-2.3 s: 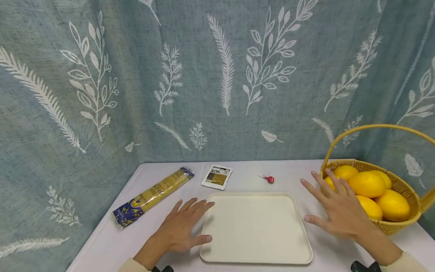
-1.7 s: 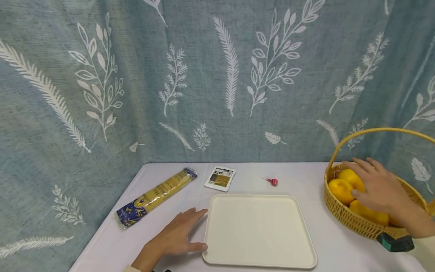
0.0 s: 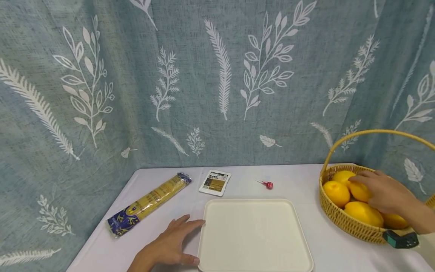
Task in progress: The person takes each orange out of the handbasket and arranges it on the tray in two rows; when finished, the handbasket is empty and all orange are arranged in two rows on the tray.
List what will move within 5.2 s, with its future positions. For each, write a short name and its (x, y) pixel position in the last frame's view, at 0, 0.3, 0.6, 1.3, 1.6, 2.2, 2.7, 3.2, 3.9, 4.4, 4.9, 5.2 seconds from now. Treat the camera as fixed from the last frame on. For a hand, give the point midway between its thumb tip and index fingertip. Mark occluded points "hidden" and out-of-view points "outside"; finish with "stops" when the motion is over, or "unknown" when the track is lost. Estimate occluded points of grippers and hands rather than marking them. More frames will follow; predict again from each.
orange: (362, 190) (362, 188) (357, 188) (321, 179) (305, 181) (275, 189) (249, 196) (227, 204) (214, 207) stops
right hand: (347, 189) (346, 188) (338, 189) (305, 175) (290, 177) (262, 183) (238, 189) (217, 195) (207, 200) (208, 200) (212, 199) (221, 192)

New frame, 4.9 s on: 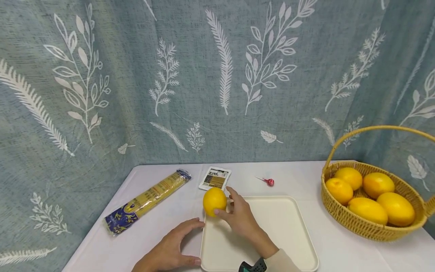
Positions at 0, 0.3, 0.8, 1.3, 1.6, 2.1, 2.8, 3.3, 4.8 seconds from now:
orange: (338, 190) (338, 190) (338, 190) (338, 190) (338, 190) (336, 186) (337, 185) (337, 182) (277, 187)
right hand: (212, 195) (222, 189) (251, 174) (302, 166) (321, 172) (326, 179) (330, 177) (332, 171) (266, 182)

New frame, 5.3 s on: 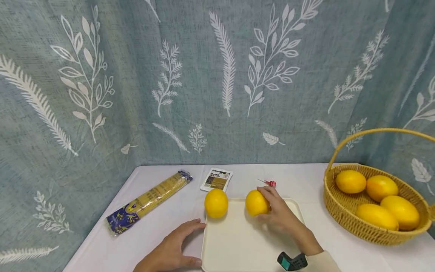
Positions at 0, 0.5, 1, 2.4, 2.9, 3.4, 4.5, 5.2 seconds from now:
orange: (377, 217) (377, 217) (377, 217) (377, 217) (370, 208) hidden (347, 178) (313, 183)
right hand: (247, 199) (244, 198) (244, 196) (348, 188) (343, 202) unknown

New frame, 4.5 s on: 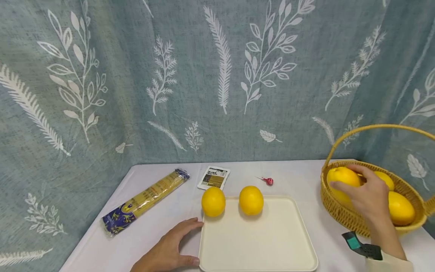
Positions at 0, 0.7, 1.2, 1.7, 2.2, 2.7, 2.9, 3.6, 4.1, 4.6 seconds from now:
orange: (343, 181) (308, 186) (291, 196) (288, 198) (285, 198) (285, 199) (286, 199) (287, 200) (287, 199) (283, 199)
right hand: (327, 172) (294, 173) (278, 182) stops

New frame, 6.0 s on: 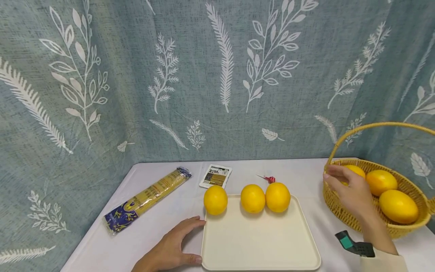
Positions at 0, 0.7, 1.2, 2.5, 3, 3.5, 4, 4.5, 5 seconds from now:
orange: (399, 206) (396, 202) (370, 202) (334, 175) (304, 177) (272, 187) (234, 218) (218, 237) (212, 237)
right hand: (314, 169) (370, 180) (357, 185) (324, 163) (293, 165) (260, 177) (221, 207) (206, 223) (204, 224)

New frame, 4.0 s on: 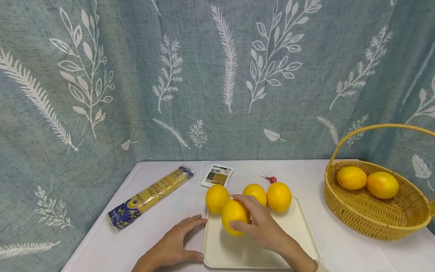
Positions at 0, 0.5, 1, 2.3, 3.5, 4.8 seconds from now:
orange: (235, 217) (219, 235) (214, 236) stops
orange: (351, 178) (351, 178) (351, 178) (351, 178) (350, 178) (344, 187)
right hand: (223, 206) (208, 221) (206, 222) (237, 195) (338, 169) (334, 177)

